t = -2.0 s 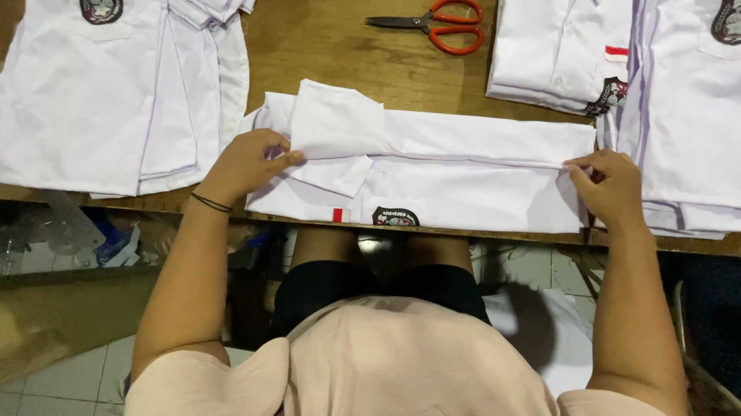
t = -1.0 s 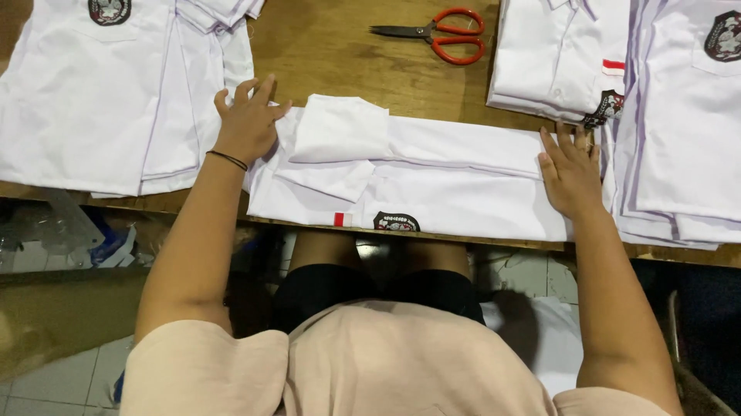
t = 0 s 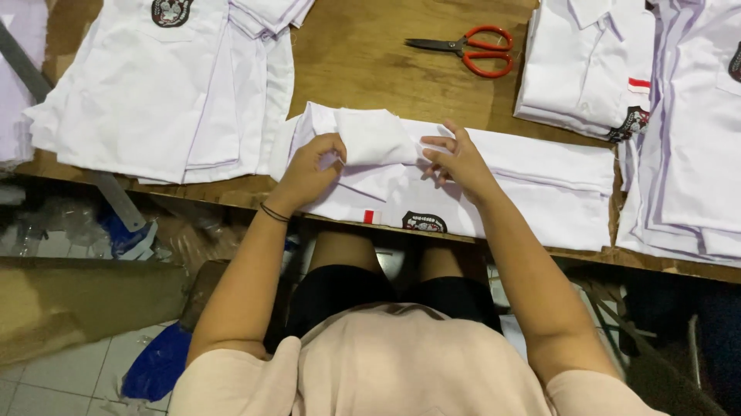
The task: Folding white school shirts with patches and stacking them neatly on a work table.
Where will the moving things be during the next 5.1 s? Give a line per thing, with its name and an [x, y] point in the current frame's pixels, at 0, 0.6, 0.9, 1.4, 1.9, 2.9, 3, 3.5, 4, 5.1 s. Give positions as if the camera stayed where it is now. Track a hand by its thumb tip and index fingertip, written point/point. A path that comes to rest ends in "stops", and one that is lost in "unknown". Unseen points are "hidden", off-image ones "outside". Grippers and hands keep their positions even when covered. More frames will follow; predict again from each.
left hand: [343, 166]/[347, 159] [353, 215]/[357, 200] [349, 207]/[350, 203] [343, 173]/[339, 178] [336, 157]/[320, 147] [313, 33]/[312, 36] [325, 50]/[322, 24] [348, 156]/[335, 158] [343, 150]/[337, 152] [373, 159]/[379, 135]
right hand: [426, 151]/[446, 125] [420, 195]/[412, 175] [426, 199]/[413, 189] [422, 176]/[419, 172] [421, 159]/[431, 144] [420, 163]/[419, 159] [420, 163]/[418, 160] [427, 168]/[436, 153] [420, 170]/[423, 177] [453, 176]/[460, 162]

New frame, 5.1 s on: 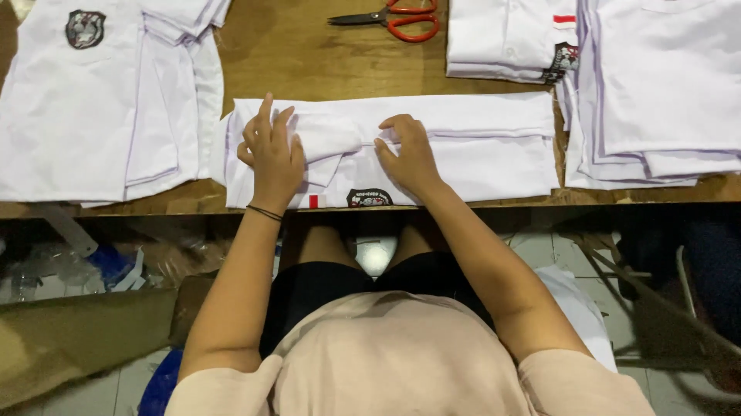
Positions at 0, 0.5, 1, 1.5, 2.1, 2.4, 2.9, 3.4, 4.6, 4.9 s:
white school shirt with patches: [388, 150] [387, 148] [386, 149] [390, 148] [397, 149] [392, 147] [395, 149] [390, 151] [373, 151] [372, 151]
left hand: [295, 141]/[296, 116] [331, 157]/[315, 128] [287, 164]/[302, 140] [311, 167]/[308, 136] [340, 142]/[322, 118] [350, 141]/[338, 113] [376, 155]/[371, 126] [431, 162]/[420, 133] [479, 124]/[459, 106] [459, 135]/[449, 94]
right hand: [380, 144]/[385, 130] [531, 154]/[550, 152] [536, 147]/[551, 148] [540, 137]/[553, 128] [498, 126]/[515, 103] [474, 124]/[491, 96] [499, 131]/[514, 106] [532, 130]/[553, 106] [481, 149]/[491, 136] [465, 174]/[467, 165]

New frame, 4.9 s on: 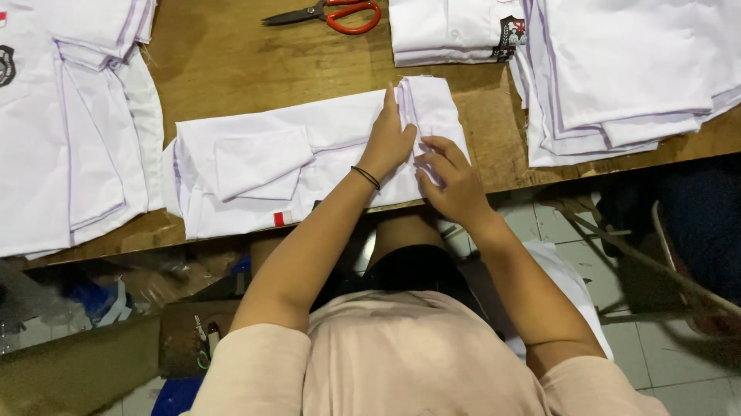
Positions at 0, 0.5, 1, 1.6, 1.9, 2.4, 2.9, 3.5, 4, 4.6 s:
white school shirt with patches: [321, 156] [316, 157] [311, 159] [313, 157] [311, 157] [284, 159] [259, 159] [228, 162] [225, 161] [220, 166]
left hand: [410, 125]/[395, 83] [411, 123]/[411, 94] [429, 126]/[425, 102] [425, 163]/[426, 135] [415, 161]/[419, 135] [378, 119]/[380, 108] [319, 123]/[330, 122] [189, 144]/[200, 146] [176, 164]/[173, 144] [189, 162]/[172, 129]
right hand: [418, 168]/[418, 159] [430, 170]/[449, 134] [420, 181]/[438, 140] [442, 155]/[460, 135] [439, 148]/[455, 129] [397, 139]/[399, 115] [306, 181]/[300, 142] [267, 217]/[269, 165] [266, 206]/[247, 177] [272, 203]/[252, 184]

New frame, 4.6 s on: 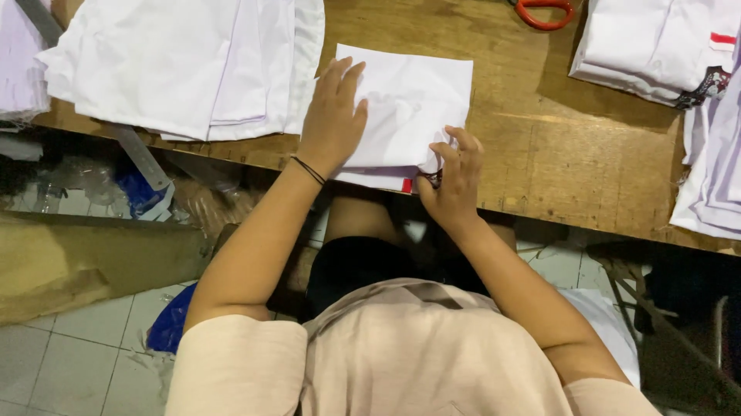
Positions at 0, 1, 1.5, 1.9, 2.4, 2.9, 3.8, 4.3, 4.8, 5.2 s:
white school shirt with patches: [396, 118] [399, 123] [401, 126] [402, 124] [398, 126] [396, 127] [401, 131] [349, 134] [332, 162] [405, 121]
left hand: [359, 103]/[359, 65] [388, 118]/[380, 83] [389, 120]/[381, 84] [391, 117]/[382, 86] [391, 121]/[381, 87] [357, 113]/[353, 89] [388, 138]/[371, 100] [295, 144]/[300, 114] [288, 109]/[316, 93] [337, 71]/[376, 66]
right hand: [431, 172]/[433, 148] [496, 56]/[478, 55] [461, 82]/[469, 57] [407, 148]/[419, 112] [411, 165]/[427, 123] [422, 178]/[431, 137] [433, 136]/[450, 125] [398, 186]/[387, 159] [358, 262]/[345, 236] [473, 148]/[471, 129]

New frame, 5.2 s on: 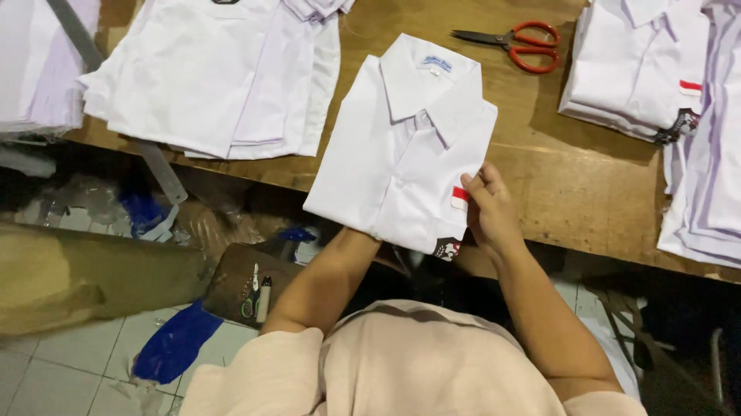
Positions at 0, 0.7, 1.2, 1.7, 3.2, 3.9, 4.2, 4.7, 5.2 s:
white school shirt with patches: [408, 150] [453, 149] [452, 148] [451, 148] [454, 150] [450, 143] [452, 148] stops
left hand: [350, 105]/[383, 102] [415, 167]/[397, 137] [404, 176]/[405, 158] [411, 136]/[395, 118] [413, 93]/[404, 92] [469, 166]/[459, 127] [480, 191]/[482, 157] [484, 210]/[500, 188] [487, 223]/[508, 205]
right hand: [468, 175]/[466, 159] [506, 173]/[521, 153] [505, 179]/[508, 162] [507, 183]/[520, 164] [516, 200]/[528, 175] [471, 165]/[483, 140] [494, 137]/[498, 111] [489, 121]/[493, 95] [484, 130]/[488, 104]

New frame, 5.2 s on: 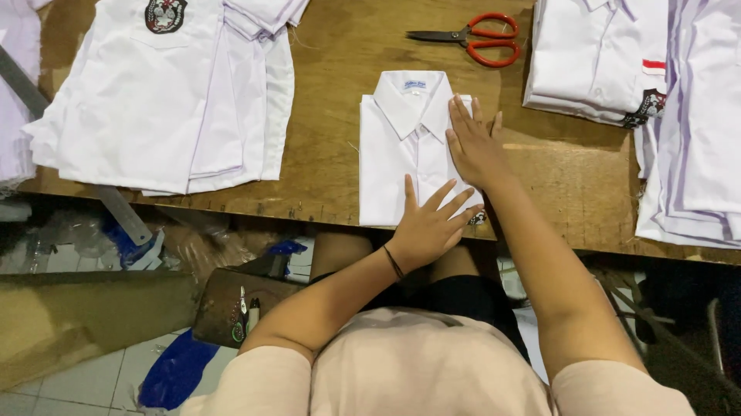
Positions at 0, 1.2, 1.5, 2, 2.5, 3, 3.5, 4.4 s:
white school shirt with patches: [418, 154] [421, 152] [437, 150] [543, 85] outside [625, 11] [629, 8] [620, 14]
left hand: [460, 226]/[479, 206] [365, 140]/[350, 133] [378, 135]/[377, 121] [483, 63]/[480, 46] outside outside [572, 6]/outside [605, 24]/outside
right hand: [447, 130]/[450, 103] [480, 136]/[479, 132] [490, 134]/[488, 119] [619, 90]/[622, 69] outside [693, 6]/[682, 5] outside outside

